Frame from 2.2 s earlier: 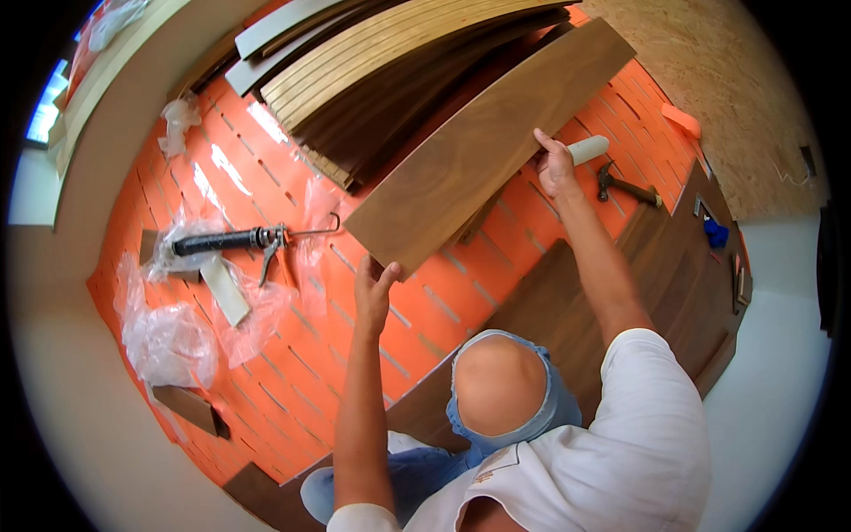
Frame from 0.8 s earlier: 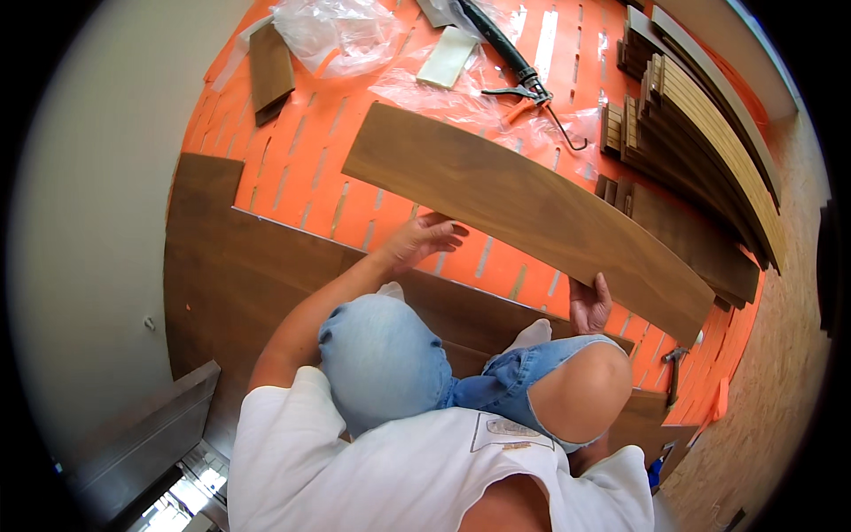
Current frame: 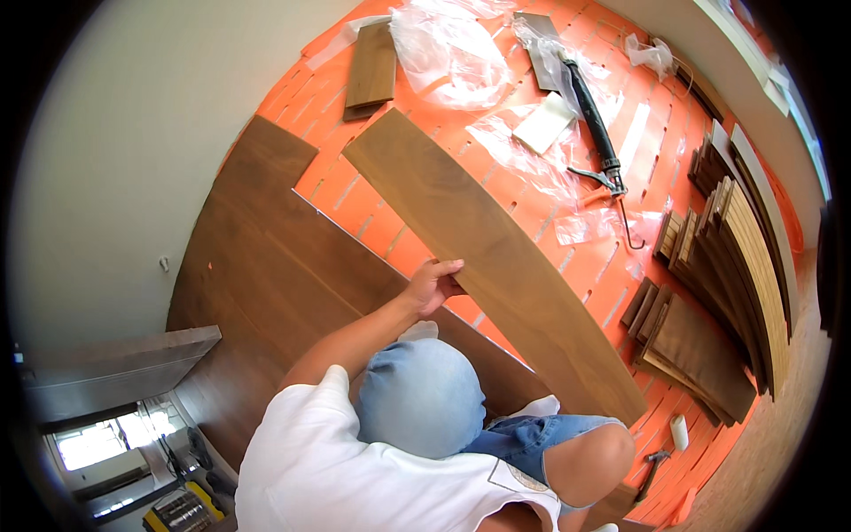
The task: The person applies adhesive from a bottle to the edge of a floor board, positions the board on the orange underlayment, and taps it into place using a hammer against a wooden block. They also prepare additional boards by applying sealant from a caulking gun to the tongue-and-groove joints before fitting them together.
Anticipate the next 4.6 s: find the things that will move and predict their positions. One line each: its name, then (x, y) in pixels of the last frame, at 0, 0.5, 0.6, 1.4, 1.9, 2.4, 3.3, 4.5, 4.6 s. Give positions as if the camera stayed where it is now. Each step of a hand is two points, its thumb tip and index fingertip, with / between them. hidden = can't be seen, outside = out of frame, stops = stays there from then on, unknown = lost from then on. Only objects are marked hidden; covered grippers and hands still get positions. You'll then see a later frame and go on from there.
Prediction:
brown floor board with pale grooved underside: (495, 255) (478, 235) (477, 216) (464, 192) (293, 246) (273, 296) (287, 275) stops
brown floor board with pale grooved underside: (762, 273) (762, 273) (762, 273) (762, 273) (762, 273) (762, 273) (762, 273) (761, 288) (757, 290)
left hand: (460, 260)/(476, 259) (412, 198)/(424, 191) (411, 174)/(421, 167) (438, 206)/(425, 179) (276, 246)/(266, 231) (257, 294)/(247, 291) (298, 255)/(289, 257) (444, 226)/(447, 219) (484, 213)/(486, 207)
right hand: (572, 396)/(579, 378) (600, 385)/(606, 357) (594, 368)/(599, 339) (560, 340)/(556, 327) (573, 318)/(571, 317) (595, 338)/(593, 337) (605, 372)/(605, 367) (715, 217)/(705, 210) (702, 217)/(690, 212)

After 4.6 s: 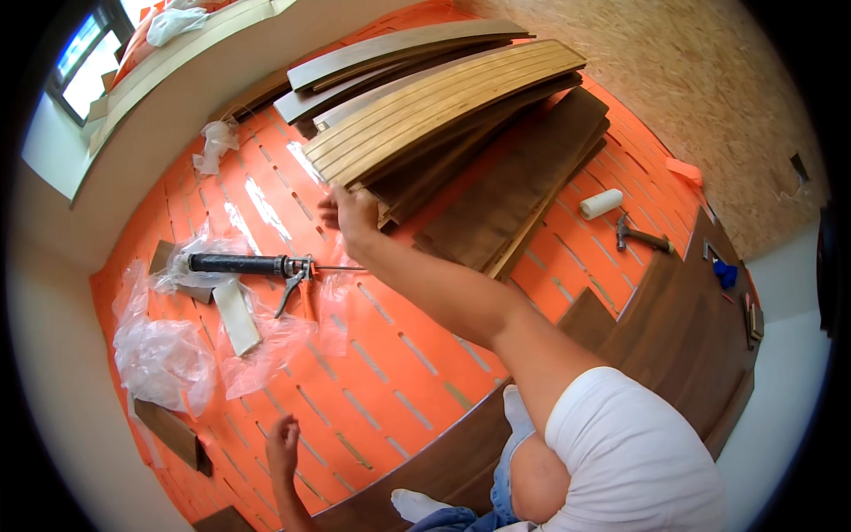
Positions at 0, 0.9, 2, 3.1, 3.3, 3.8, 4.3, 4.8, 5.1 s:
brown floor board with pale grooved underside: (445, 98) (370, 296) (275, 500) (284, 423) (313, 328) (301, 400) (315, 473) (313, 492) (312, 497)
left hand: (295, 425)/(292, 418) (349, 434)/(342, 417) (321, 475)/(309, 461) (302, 477)/(279, 464) (297, 453)/(271, 441) (333, 419)/(321, 404) (349, 471)/(348, 464) (339, 484)/(341, 480) (336, 487)/(340, 484)
right hand: (335, 184)/(328, 200) (441, 251)/(433, 255) (422, 389)/(398, 373) (523, 325)/(533, 333) (531, 320)/(539, 327) (539, 290)/(535, 279) (480, 315)/(480, 313) (453, 345)/(457, 343) (445, 354)/(452, 353)

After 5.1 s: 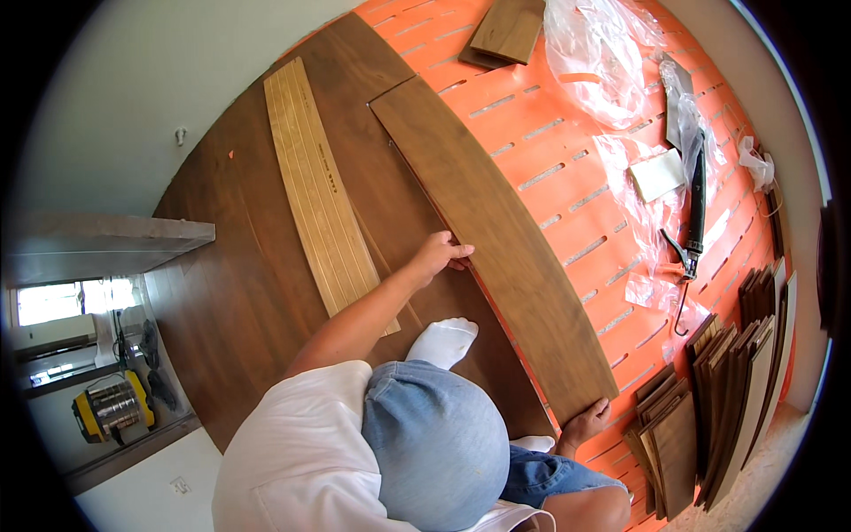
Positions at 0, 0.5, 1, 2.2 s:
left hand: (472, 245)/(469, 246) (471, 245)/(466, 246) (469, 248)/(451, 256) (456, 244)/(436, 236)
right hand: (607, 399)/(597, 399) (601, 397)/(593, 394) (585, 383)/(583, 394) (572, 382)/(566, 393)

